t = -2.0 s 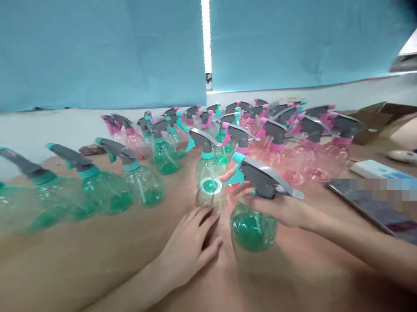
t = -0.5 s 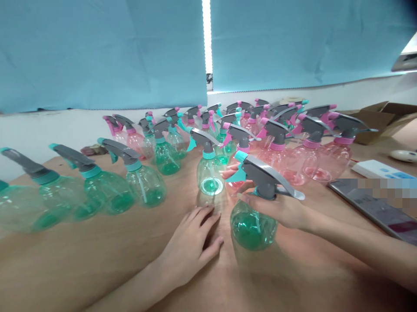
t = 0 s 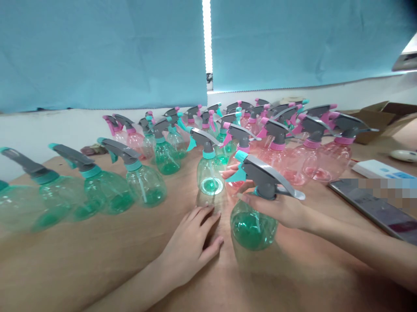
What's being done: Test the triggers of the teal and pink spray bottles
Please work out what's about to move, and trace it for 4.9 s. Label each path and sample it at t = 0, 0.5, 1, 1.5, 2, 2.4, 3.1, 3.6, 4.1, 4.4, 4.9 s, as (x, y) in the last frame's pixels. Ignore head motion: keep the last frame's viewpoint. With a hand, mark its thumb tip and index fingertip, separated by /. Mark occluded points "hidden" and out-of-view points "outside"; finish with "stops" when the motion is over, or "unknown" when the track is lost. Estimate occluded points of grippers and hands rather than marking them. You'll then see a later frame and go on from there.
teal spray bottle: (256, 209) (256, 209) (260, 210) (258, 210) (232, 218) (209, 219) (177, 186) (178, 179) (177, 174) stops
pale teal spray bottle: (210, 166) (210, 166) (210, 166) (210, 166) (210, 166) (210, 166) (210, 166) (210, 166) (210, 166) (203, 168) (210, 182)
left hand: (220, 238)/(221, 215) (220, 238)/(222, 216) (220, 238)/(222, 216) (221, 238)/(221, 213) (242, 263)/(231, 209) (222, 261)/(214, 213) (166, 236)/(163, 209) (169, 241)/(169, 218) (168, 238)/(172, 220) (169, 234)/(173, 219) (187, 233)/(188, 214)
right hand: (244, 194)/(225, 172) (245, 193)/(231, 187) (250, 198)/(263, 204) (243, 194)/(222, 164) (209, 213)/(200, 199) (177, 230)/(178, 185) (165, 183)/(174, 168) (167, 176)/(177, 161) (217, 173)/(220, 165) (202, 173)/(214, 153) (201, 187)/(218, 176)

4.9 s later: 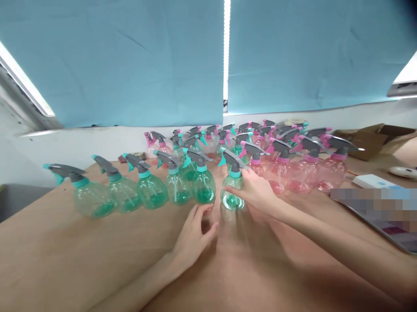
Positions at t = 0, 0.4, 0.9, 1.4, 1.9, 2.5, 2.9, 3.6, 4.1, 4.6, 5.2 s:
pale teal spray bottle: (233, 182) (249, 204) (283, 203) (282, 199) (277, 195) (271, 197) stops
left hand: (214, 223)/(214, 208) (262, 233)/(242, 193) (299, 241)/(271, 190) (249, 230)/(245, 201) (242, 223)/(241, 202) (242, 222)/(242, 207) (242, 221)/(242, 207) unknown
right hand: (225, 187)/(237, 180) (242, 213)/(242, 192) (270, 189)/(266, 175) (268, 190)/(264, 182) (266, 187)/(263, 185) (258, 191)/(249, 179) (259, 189)/(256, 186) stops

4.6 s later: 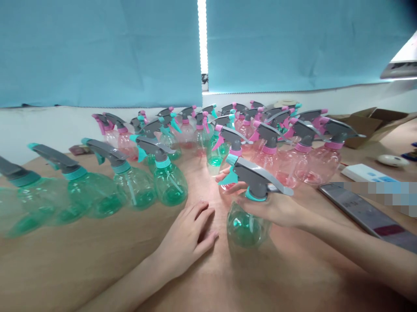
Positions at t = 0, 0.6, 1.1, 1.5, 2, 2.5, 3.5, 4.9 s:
right hand: (236, 199)/(228, 191) (234, 197)/(230, 192) (231, 200)/(234, 197) (231, 201)/(241, 198) (231, 200)/(232, 197) (240, 200)/(235, 198) (230, 198)/(215, 172) (230, 198)/(215, 170)

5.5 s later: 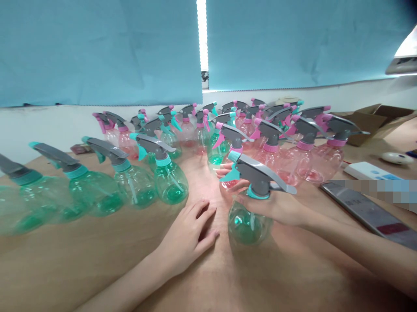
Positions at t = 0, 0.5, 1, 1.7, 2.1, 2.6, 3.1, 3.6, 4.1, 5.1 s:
left hand: (216, 230)/(218, 210) (215, 230)/(218, 210) (215, 229)/(218, 211) (215, 230)/(219, 210) (215, 229)/(219, 210) (215, 230)/(218, 210) (216, 230)/(218, 210) (215, 228)/(218, 209) (216, 228)/(218, 209) (206, 244)/(211, 228)
right hand: (235, 197)/(227, 192) (241, 194)/(232, 191) (241, 196)/(230, 193) (237, 196)/(221, 178) (237, 195)/(222, 179) (238, 194)/(234, 197) (241, 198)/(233, 193) (243, 198)/(227, 188) (238, 196)/(218, 173) (237, 218)/(240, 195)

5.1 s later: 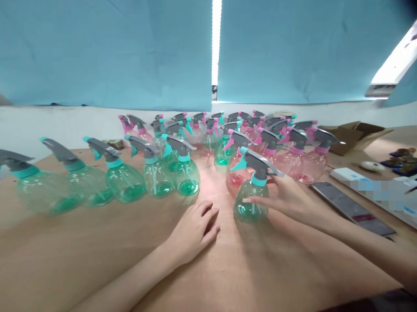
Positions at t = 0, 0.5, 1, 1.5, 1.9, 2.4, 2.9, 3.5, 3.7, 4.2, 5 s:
pale teal spray bottle: (254, 189) (221, 176) (212, 167) stops
pink spray bottle: (240, 166) (240, 166) (240, 166) (240, 166) (240, 161) (249, 183) (272, 200) (266, 194) (260, 191) stops
left hand: (217, 225)/(221, 213) (204, 230)/(210, 216) (204, 230)/(210, 215) (206, 227)/(211, 212) (214, 223)/(220, 210) (249, 218)/(234, 183) (284, 236)/(264, 183) (243, 231)/(242, 199) (235, 230)/(236, 204) (233, 226)/(235, 205) (233, 224)/(236, 205)
right hand: (246, 198)/(248, 183) (216, 182)/(220, 169) (205, 169)/(213, 154) (247, 166)/(250, 163) (235, 164)/(242, 152) (245, 188)/(253, 175) (264, 197)/(255, 169) (252, 183)/(245, 163) (247, 180)/(243, 171) (247, 179)/(247, 176) (247, 185)/(240, 177)

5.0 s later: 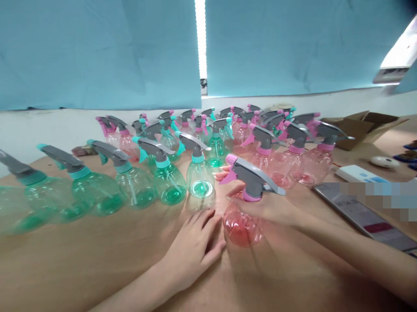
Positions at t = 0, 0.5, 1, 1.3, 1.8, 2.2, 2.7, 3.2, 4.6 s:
right hand: (233, 198)/(224, 188) (234, 198)/(221, 184) (233, 200)/(222, 181) (232, 200)/(219, 182) (235, 199)/(219, 185) (240, 199)/(232, 195) (239, 201)/(222, 184) (237, 199)/(223, 186) (236, 198)/(219, 176)

